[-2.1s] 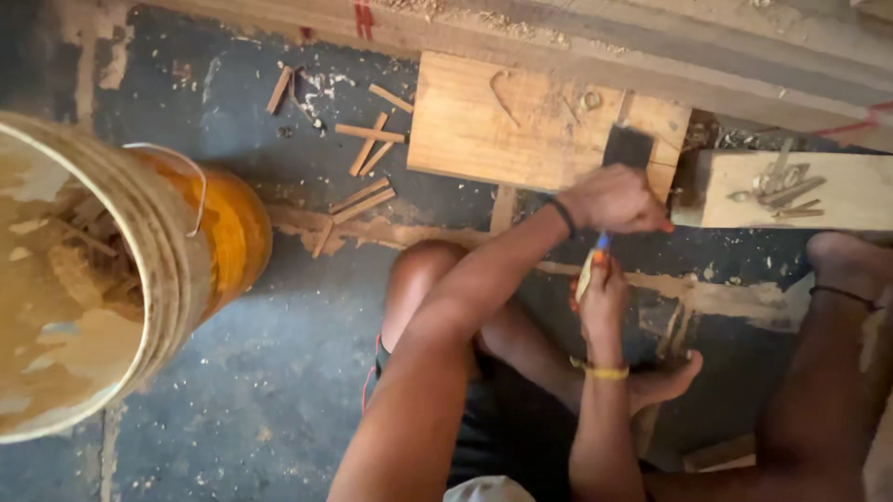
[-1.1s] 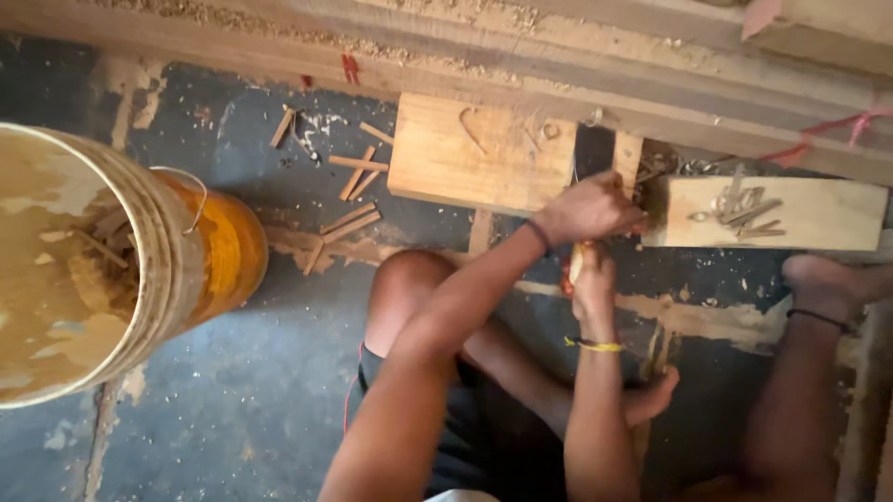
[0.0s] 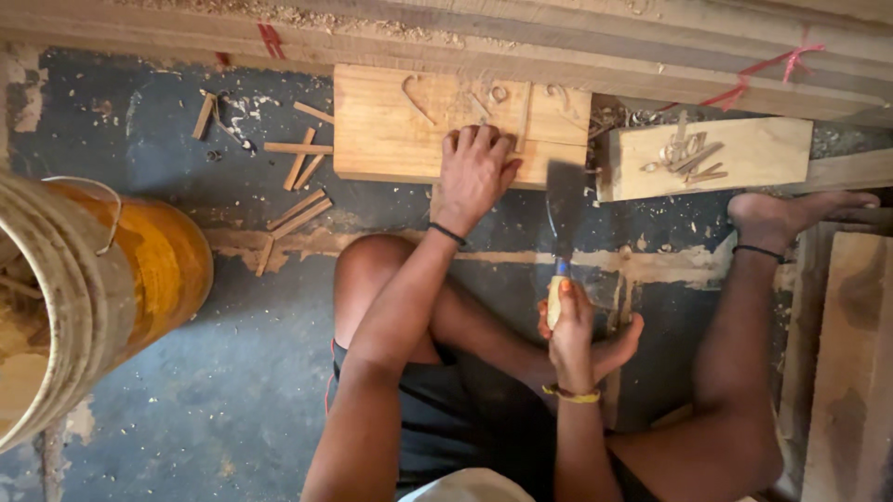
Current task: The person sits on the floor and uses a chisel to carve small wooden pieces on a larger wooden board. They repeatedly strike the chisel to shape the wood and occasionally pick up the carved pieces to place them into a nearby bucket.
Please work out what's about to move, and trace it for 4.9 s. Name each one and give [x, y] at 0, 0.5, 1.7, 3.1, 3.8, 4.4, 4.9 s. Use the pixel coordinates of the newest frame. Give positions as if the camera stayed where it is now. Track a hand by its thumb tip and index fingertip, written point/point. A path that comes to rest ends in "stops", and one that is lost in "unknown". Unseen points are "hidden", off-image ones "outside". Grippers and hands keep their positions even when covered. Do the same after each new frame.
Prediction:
wide-blade chisel with wooden handle: [562, 244] [545, 244] [531, 234] [533, 161] [557, 210] [555, 232] [536, 232]
left hand: [518, 163]/[509, 143] [570, 225]/[568, 176] [575, 234]/[553, 228] [581, 190]/[571, 182] [515, 167]/[512, 133] [521, 160]/[505, 119] [574, 246]/[568, 223]
right hand: [569, 281]/[552, 287] [550, 284]/[537, 293] [531, 276]/[520, 290] [534, 205]/[519, 211] [560, 249]/[547, 258] [558, 272]/[545, 278] [547, 275]/[533, 280]

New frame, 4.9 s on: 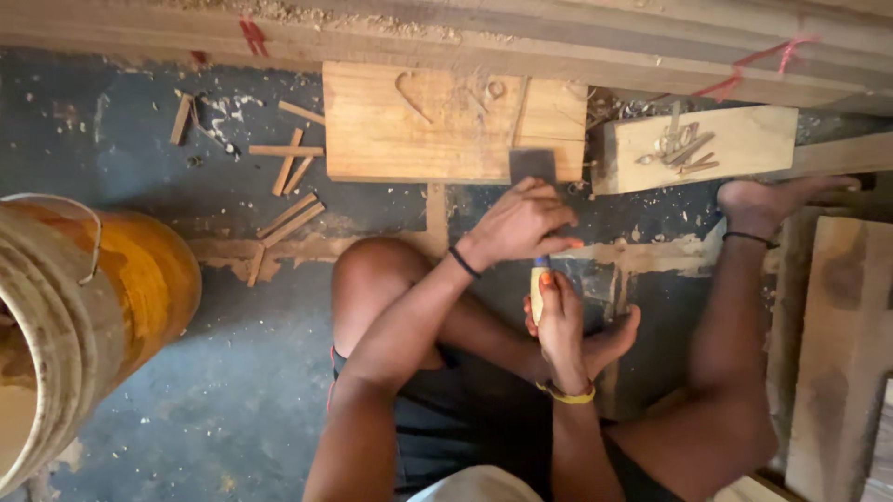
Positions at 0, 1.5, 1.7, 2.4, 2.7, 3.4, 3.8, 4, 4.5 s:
wide-blade chisel with wooden handle: [537, 234] [659, 286] [676, 286] [766, 349] outside [799, 361] [633, 240] [623, 175] [668, 182]
thin shaved wooden stick: [520, 110] [280, 112] hidden hidden hidden hidden hidden hidden hidden
left hand: [579, 249]/[571, 226] [298, 147]/[280, 155] [440, 177]/[431, 179] [667, 202]/[644, 185] [378, 316]/[365, 318] [338, 391]/[316, 374] [346, 401]/[328, 376] [360, 384]/[343, 362] [340, 358]/[334, 345]
right hand: [549, 276]/[534, 281] [644, 326]/[625, 314] [663, 330]/[639, 317] [731, 379]/[716, 363] [789, 451]/[827, 461] [682, 404]/[708, 399] [594, 301]/[646, 259] [593, 227]/[625, 195] [624, 220]/[664, 202]

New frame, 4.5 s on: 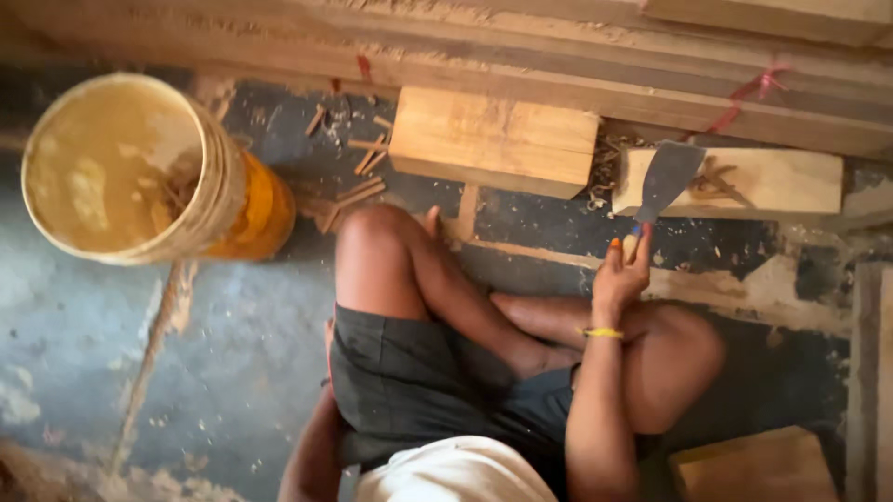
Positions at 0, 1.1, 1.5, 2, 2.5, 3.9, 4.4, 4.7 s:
wide-blade chisel with wooden handle: [652, 206] [561, 202] [559, 198] [553, 209] [549, 209] [562, 210] [558, 209] [554, 209]
thin wooden stick: [370, 153] [370, 153] [370, 153] [372, 156] [466, 131] [350, 143] stops
left hand: [371, 327]/[370, 318] [368, 174]/[364, 168] [364, 180]/[361, 182] [357, 182]/[354, 183] [445, 154]/[443, 151] [371, 175]/[362, 169] [377, 219]/[369, 201] [371, 221]/[360, 215]
right hand: [618, 240]/[649, 223] [555, 240]/[559, 243] [549, 239]/[553, 242] [541, 247]/[544, 249] [537, 248]/[545, 246] [553, 247]/[556, 248] [546, 247]/[549, 248] [544, 249]/[548, 253]

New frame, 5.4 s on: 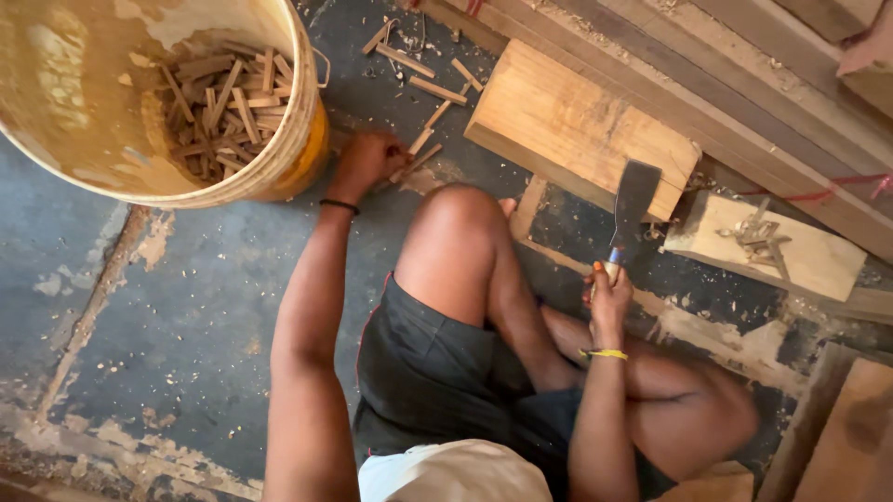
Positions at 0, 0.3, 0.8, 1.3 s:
thin wooden stick: [420, 142] [466, 131] [638, 151] [656, 132]
left hand: [408, 159]/[402, 153] [459, 131]/[454, 128] [630, 151]/[609, 146] [639, 148]/[624, 138]
right hand: [597, 263]/[598, 269] [598, 266]/[598, 271] [604, 270]/[601, 278] [615, 278]/[607, 285]

